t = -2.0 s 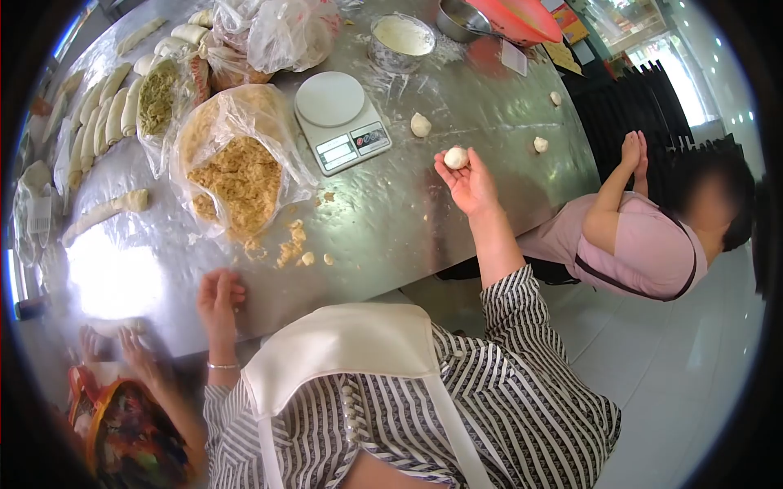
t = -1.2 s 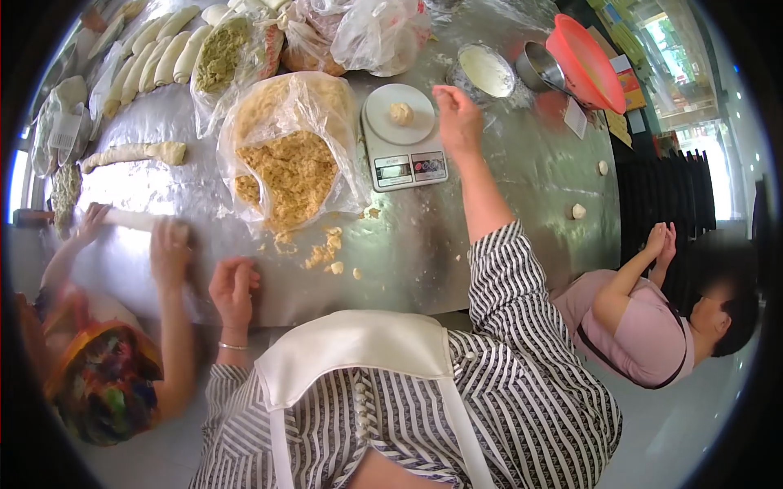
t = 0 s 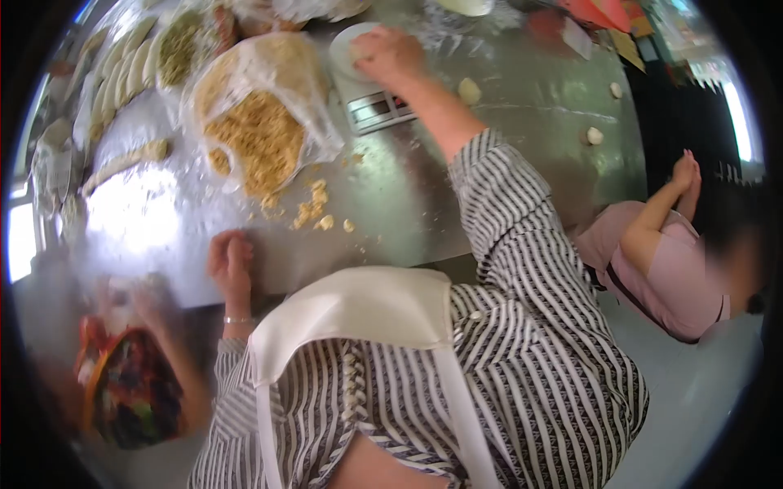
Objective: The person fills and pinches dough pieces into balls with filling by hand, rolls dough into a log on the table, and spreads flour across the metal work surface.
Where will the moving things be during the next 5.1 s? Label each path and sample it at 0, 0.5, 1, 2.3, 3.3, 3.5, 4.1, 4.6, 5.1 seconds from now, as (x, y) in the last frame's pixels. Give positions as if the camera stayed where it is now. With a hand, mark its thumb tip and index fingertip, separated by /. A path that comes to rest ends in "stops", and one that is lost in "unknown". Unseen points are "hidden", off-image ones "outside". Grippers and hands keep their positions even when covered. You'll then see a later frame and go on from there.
white dough ball: (363, 51) (502, 92) (516, 123) (516, 123) hidden hidden hidden hidden hidden
small white dough scraps: (327, 221) (327, 221) (327, 221) (365, 200) (372, 203) stops
left hand: (235, 239)/(239, 235) (238, 237)/(240, 231) (244, 232)/(235, 222) (238, 244)/(235, 237) (272, 310)/(273, 312) (266, 300)/(266, 302) (251, 287)/(251, 288) (262, 296)/(262, 295) (281, 321)/(279, 319)
right hand: (357, 62)/(359, 42) (516, 89)/(509, 85) (345, 241)/(344, 179) (364, 194)/(365, 180) (542, 127)/(536, 120) (583, 124)/(576, 121) (603, 152)/(605, 149) (553, 199)/(565, 182) (438, 311)/(439, 296)

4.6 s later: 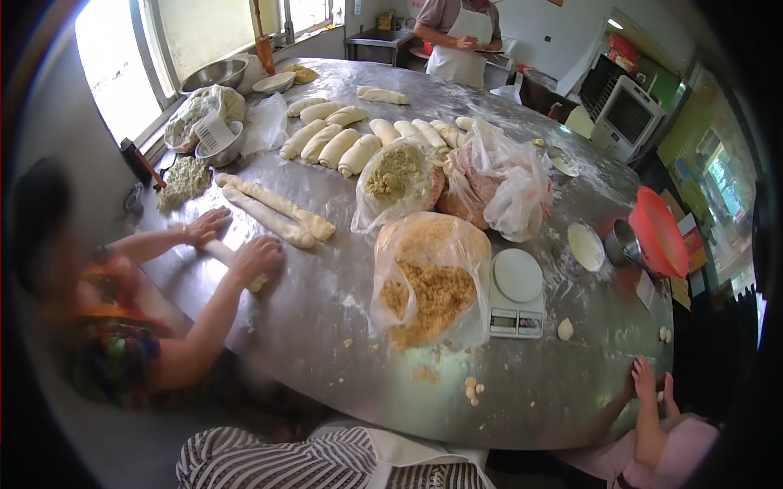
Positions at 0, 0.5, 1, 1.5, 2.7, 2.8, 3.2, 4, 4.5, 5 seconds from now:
lump of green filling paste: hidden hidden hidden hidden hidden hidden (407, 155) (371, 146) (359, 198) (322, 341)
left hand: (307, 404)/(304, 402) (304, 433)/(302, 429) (302, 423)/(299, 419) (333, 353)/(328, 348) (409, 171)/(390, 141) (413, 168)/(397, 140) (408, 162)/(401, 148) (365, 127)/(375, 134) (354, 172)/(367, 183) (324, 319)/(332, 321)
right hand: (603, 418)/(612, 407) outside/(452, 484) outside (483, 469)/(486, 466) (513, 393)/(515, 393) (514, 390)/(516, 390) (515, 385)/(517, 388) (514, 387)/(515, 390) (513, 386)/(514, 387) (434, 397)/(439, 384)

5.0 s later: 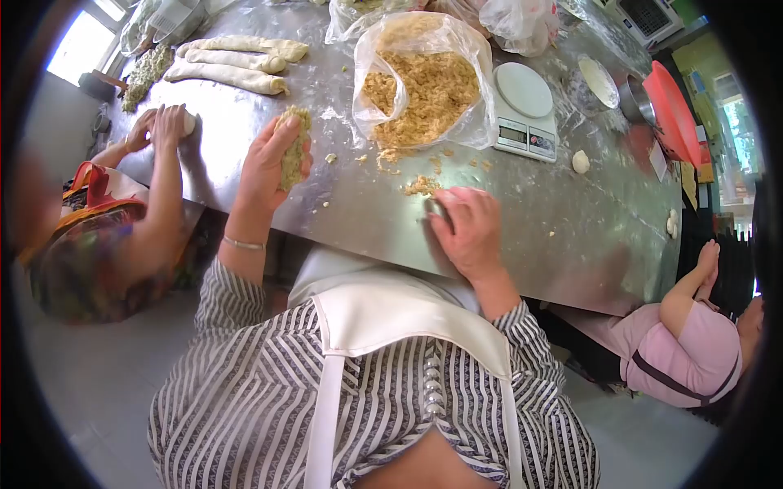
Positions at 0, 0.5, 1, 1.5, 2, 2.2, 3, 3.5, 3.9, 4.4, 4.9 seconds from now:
lump of green filling paste: (292, 148) (274, 175) (339, 167) (367, 201) (366, 198) (372, 197) (377, 155) (394, 185) (391, 152) (374, 191) (373, 194)
golden filling crumbs: (422, 187) (431, 185) (439, 175) (447, 165) stops
left hand: (292, 117)/(303, 123) (249, 144)/(275, 150) (344, 179)/(344, 156) (367, 216)/(374, 178) (361, 212)/(366, 183) (373, 201)/(374, 170) (376, 161)/(360, 122) (373, 219)/(386, 178) (385, 152)/(369, 119) (366, 207)/(365, 163) (374, 209)/(376, 182)
right hand: (439, 213)/(443, 194) (355, 175)/(351, 161) (432, 165)/(434, 155) (419, 196)/(421, 178) (390, 222)/(395, 188) (393, 218)/(400, 189) (407, 210)/(415, 184) (413, 204)/(423, 179) (416, 201)/(427, 178) (398, 208)/(407, 174) (386, 205)/(384, 177)

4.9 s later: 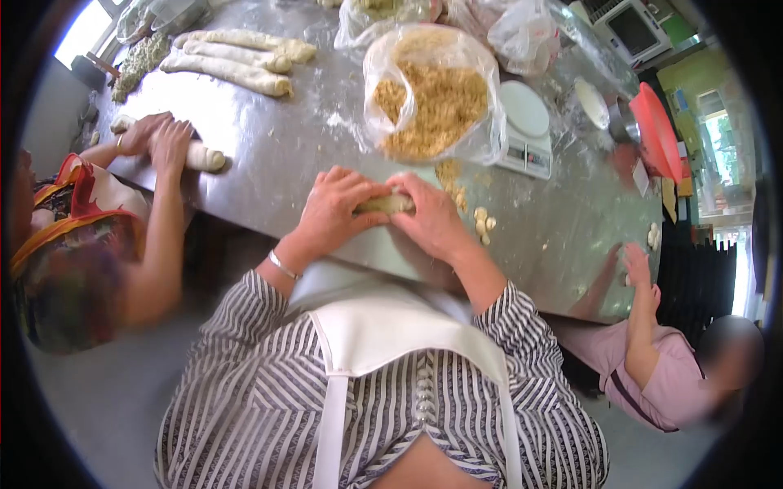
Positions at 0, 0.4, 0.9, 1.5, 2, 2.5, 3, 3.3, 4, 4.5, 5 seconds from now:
lump of green filling paste: (382, 203) (372, 207) (374, 204) (356, 179) (377, 190) (375, 192) (378, 191) (380, 190) (349, 158) (312, 172) (309, 175)
small bit of green filling: hidden (412, 167) outside hidden hidden hidden hidden hidden hidden hidden hidden
left hand: (383, 218)/(385, 192) (380, 223)/(387, 188) (378, 218)/(384, 188) (374, 196)/(364, 172) (379, 210)/(382, 186) (383, 165)/(368, 131) (378, 137)/(354, 105) (372, 206)/(377, 175) (347, 166)/(349, 150) (296, 152)/(314, 146) (285, 153)/(311, 142)
right hand: (394, 215)/(394, 187) (407, 161)/(400, 153) outside (477, 139)/(473, 115) (516, 256)/(520, 243) (518, 257)/(522, 244) (517, 256)/(520, 246) (518, 257)/(520, 246) (605, 169)/(603, 163) (580, 111)/(578, 109) (600, 96)/(595, 100)

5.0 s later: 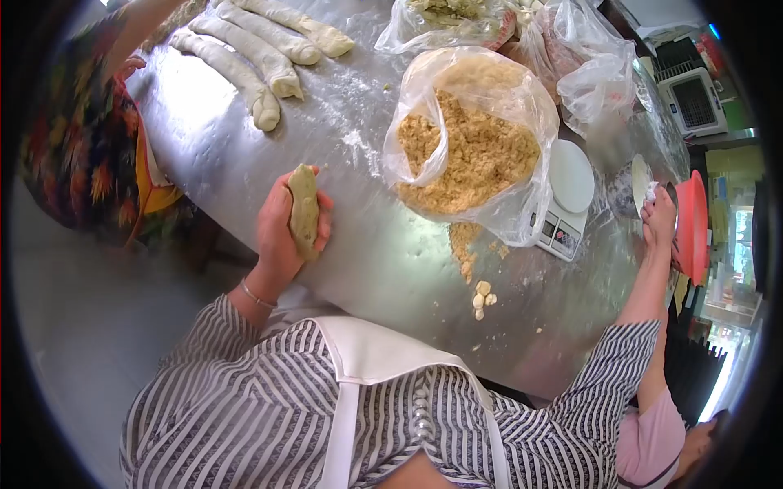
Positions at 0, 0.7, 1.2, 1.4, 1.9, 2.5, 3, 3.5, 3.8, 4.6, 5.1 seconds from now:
lump of green filling paste: (303, 211) (278, 207) (323, 211) (359, 265) (362, 266) (367, 253) (355, 263) (342, 240) (364, 251) (341, 265) (333, 261)
left hand: (279, 182)/(315, 169) (249, 183)/(280, 161) (330, 220)/(333, 194) (354, 258)/(369, 243) (387, 290)/(394, 239) (374, 281)/(383, 227) (339, 273)/(353, 233) (319, 242)/(326, 204) (375, 265)/(384, 221) (359, 312)/(374, 261) (395, 317)/(413, 274)
right hand: (655, 185)/(649, 188) (375, 282)/(378, 244) (377, 259)/(380, 242) (449, 296)/(452, 288) (509, 313)/(524, 302) (504, 311)/(518, 299) (487, 314)/(504, 300) (387, 261)/(399, 230) (400, 258)/(411, 225) (426, 289)/(444, 266) (431, 290)/(445, 268)

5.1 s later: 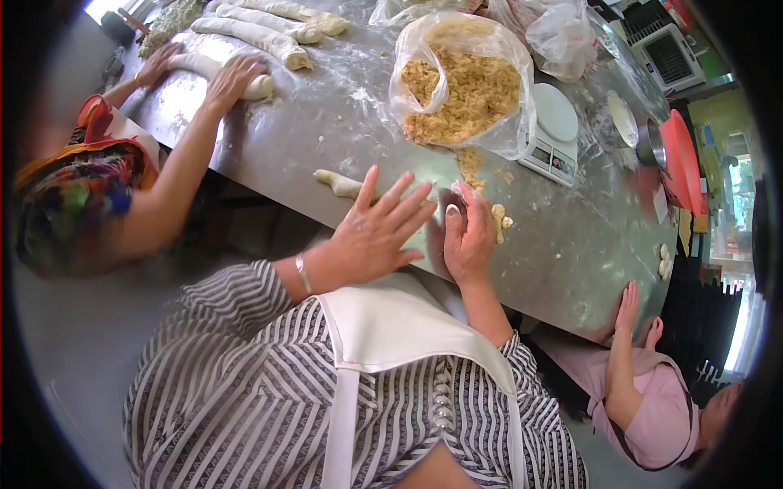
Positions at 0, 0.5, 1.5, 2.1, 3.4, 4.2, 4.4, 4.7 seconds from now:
lump of green filling paste: (356, 189) (351, 190) (372, 195) (370, 196) (407, 205) (393, 193) (386, 189) (373, 163)
left hand: (421, 244)/(433, 195) (418, 247)/(429, 194) (345, 156)/(335, 114) (346, 198)/(343, 168) (417, 177)/(441, 205) (393, 153)/(428, 170) (386, 154)/(420, 163) (363, 124)/(397, 134)
right hand: (452, 208)/(461, 186) (453, 206)/(460, 186) (428, 224)/(448, 192) (411, 222)/(421, 188) (444, 192)/(454, 175) (532, 221)/(540, 204) (534, 234)/(540, 220) (527, 232)/(534, 217)

